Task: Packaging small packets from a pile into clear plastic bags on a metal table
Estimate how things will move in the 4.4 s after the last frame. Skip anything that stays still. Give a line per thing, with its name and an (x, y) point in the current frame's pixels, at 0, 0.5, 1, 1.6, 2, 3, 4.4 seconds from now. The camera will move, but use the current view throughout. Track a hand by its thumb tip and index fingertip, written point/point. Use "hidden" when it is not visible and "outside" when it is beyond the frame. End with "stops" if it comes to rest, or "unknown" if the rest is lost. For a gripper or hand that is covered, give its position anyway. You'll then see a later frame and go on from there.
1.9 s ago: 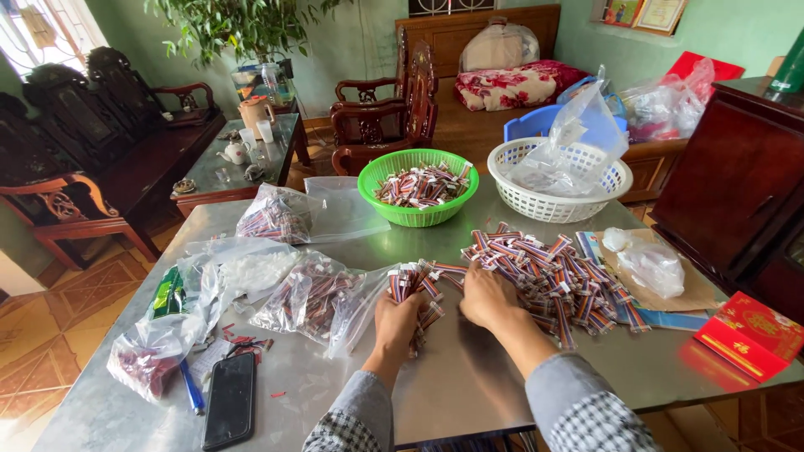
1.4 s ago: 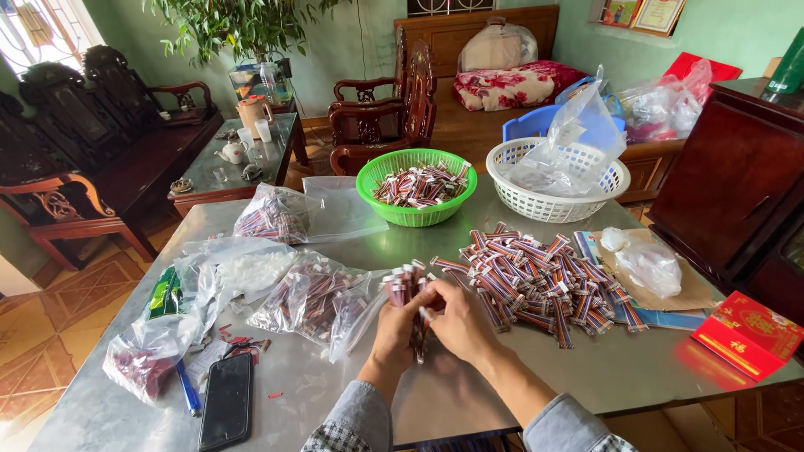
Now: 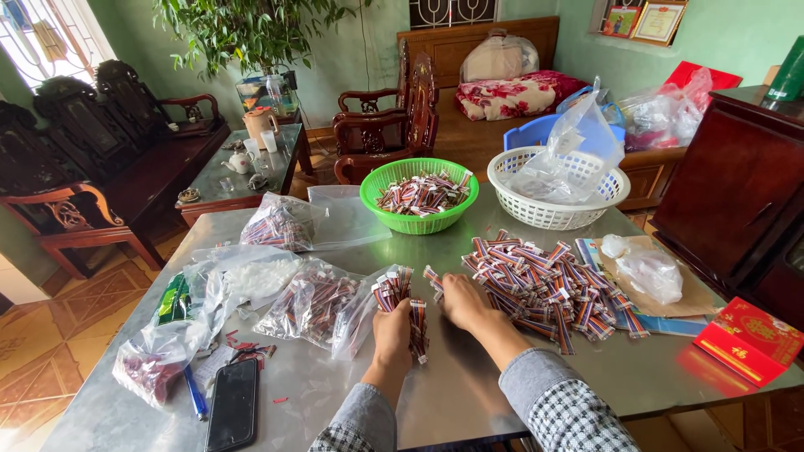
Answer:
clear zip bag of striped packets: (318, 309) (318, 309) (318, 309) (318, 309) (318, 309) (318, 309) (340, 317)
bundle of striped packets: (401, 305) (411, 302) (407, 298) (440, 314) (436, 319) (454, 316) (414, 356)
left hand: (412, 305)/(414, 312) (441, 281)/(434, 293) (424, 282)/(423, 287) (473, 310)/(460, 304) (455, 321)/(445, 317) (459, 338)/(442, 285) (391, 309)/(388, 318)
right hand: (446, 305)/(450, 296) (436, 302)/(436, 301) (429, 323)/(428, 295) (461, 287)/(449, 293) (437, 299)/(430, 250) (426, 334)/(427, 302) (395, 367)/(397, 354)

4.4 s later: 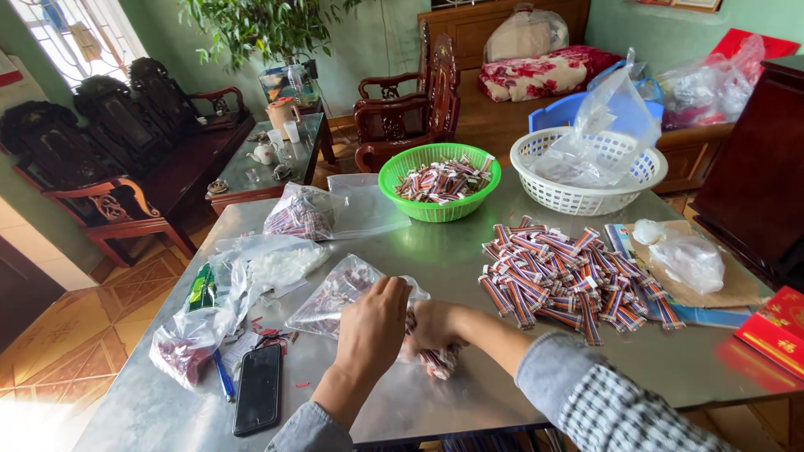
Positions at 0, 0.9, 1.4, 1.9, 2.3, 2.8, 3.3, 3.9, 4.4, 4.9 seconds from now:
clear zip bag of striped packets: (348, 303) (375, 314) (382, 318) (378, 298) (346, 297) stops
bundle of striped packets: (427, 342) (408, 322) hidden hidden hidden hidden hidden hidden hidden hidden
bundle of striped packets: hidden hidden hidden hidden hidden (490, 297) (474, 290) (463, 302) (439, 296) (434, 297)
left hand: (403, 295)/(400, 303) (420, 341)/(402, 296) (376, 300)/(355, 278) (387, 307)/(367, 262) (485, 322)/(469, 296) (487, 285)/(488, 296) (485, 269)/(488, 288) (445, 269)/(450, 282) (432, 268)/(439, 281) (450, 273)/(452, 289)
right hand: (408, 352)/(410, 339) (412, 288)/(404, 302) (421, 324)/(428, 327) (430, 309)/(424, 305) (487, 294)/(537, 254) (484, 298)/(511, 286) (470, 321)/(468, 289) (509, 332)/(500, 303) (530, 296)/(527, 298) (457, 299)/(452, 291)

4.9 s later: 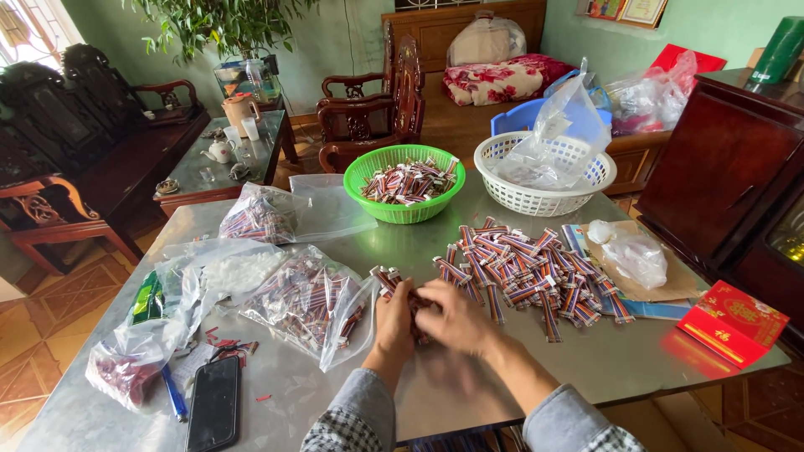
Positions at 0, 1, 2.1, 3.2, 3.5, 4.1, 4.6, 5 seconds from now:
bundle of striped packets: (401, 299) (405, 305) (406, 295) (408, 300) (406, 295) (422, 286) (431, 296) (439, 298)
left hand: (416, 274)/(418, 290) (414, 278)/(411, 295) (419, 270)/(423, 281) (426, 277)/(421, 288) (427, 275)/(425, 282) (444, 297)/(434, 282) (443, 309)/(434, 304) (442, 308)/(431, 281)
right hand: (424, 300)/(419, 293) (460, 284)/(466, 273) (485, 310)/(496, 300) (449, 277)/(457, 281) (429, 300)/(430, 296) (458, 282)/(444, 288) (412, 305)/(405, 263) (416, 315)/(415, 296)

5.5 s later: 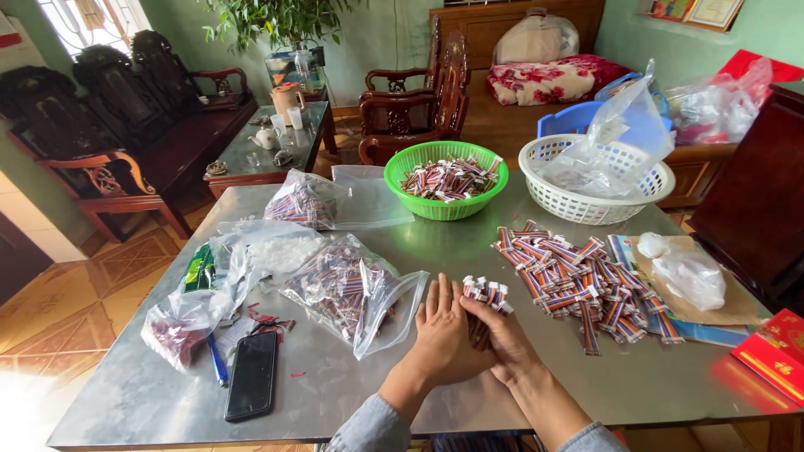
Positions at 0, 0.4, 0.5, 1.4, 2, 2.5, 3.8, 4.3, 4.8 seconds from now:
clear zip bag of striped packets: (348, 291) (349, 279) (354, 282) (373, 297) (382, 303) (387, 292) (408, 276) (354, 278) (367, 285)
bundle of striped packets: (484, 309) (426, 333) (417, 343) (418, 308) hidden hidden hidden hidden hidden
left hand: (501, 359)/(455, 282) (383, 296)/(379, 292) (392, 286)/(384, 297) (428, 319)/(412, 305) (441, 356)/(430, 331) (387, 328)/(394, 321) (387, 272)/(394, 269) (373, 320)/(390, 312) (488, 318)/(478, 296)
right hand: (463, 298)/(455, 290) (409, 331)/(412, 335) (398, 339)/(400, 341) (422, 285)/(416, 289) (447, 314)/(449, 323) (459, 262)/(459, 270) (513, 207)/(512, 220) (527, 289)/(577, 244) (509, 305)/(531, 290)

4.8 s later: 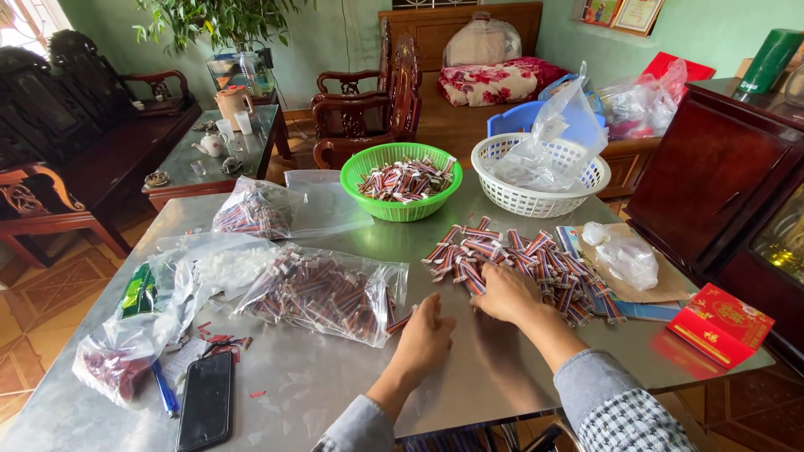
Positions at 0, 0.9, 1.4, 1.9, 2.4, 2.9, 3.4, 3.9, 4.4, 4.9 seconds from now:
bundle of striped packets: hidden hidden hidden (453, 281) (447, 274) (445, 287) (427, 279) (439, 298) (410, 306) (416, 310)
left hand: (450, 318)/(440, 296) (468, 316)/(459, 291) (448, 316)/(439, 294) (449, 283)/(421, 267) (469, 268)/(441, 274) (457, 272)/(453, 278) (446, 278)/(443, 279) (466, 303)/(442, 280) (433, 298)/(424, 306) (432, 297)/(430, 305)
right hand: (470, 302)/(489, 286) (446, 270)/(487, 275) (436, 283)/(473, 274) (455, 294)/(472, 282) (459, 295)/(458, 275) (453, 318)/(451, 279) (465, 304)/(455, 284) (430, 269)/(422, 261) (440, 260)/(440, 245) (456, 258)/(444, 250)

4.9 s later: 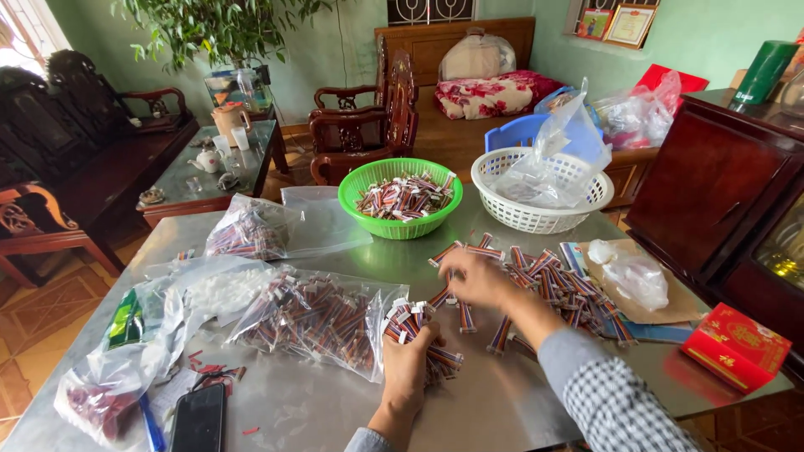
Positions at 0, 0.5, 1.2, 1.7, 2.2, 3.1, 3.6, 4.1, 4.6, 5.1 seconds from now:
bundle of striped packets: (418, 338) (419, 332) (420, 331) (421, 329) (419, 332) (429, 333) (425, 327) (440, 316) stops
left hand: (435, 324)/(433, 332) (435, 322)/(434, 328) (437, 323)/(437, 326) (437, 323)/(437, 326) (437, 324)/(431, 332) (458, 332)/(452, 327) (451, 317)/(451, 321) (466, 309)/(461, 306) (463, 324)/(452, 312) (458, 338)/(449, 304)
right hand: (458, 279)/(446, 271) (487, 254)/(480, 243) (445, 266)/(451, 253) (468, 248)/(484, 257) (446, 295)/(463, 290) (445, 269)/(445, 280) (462, 281)/(456, 282) (475, 291)/(468, 281) (500, 285)/(435, 300) (447, 340)/(452, 296)

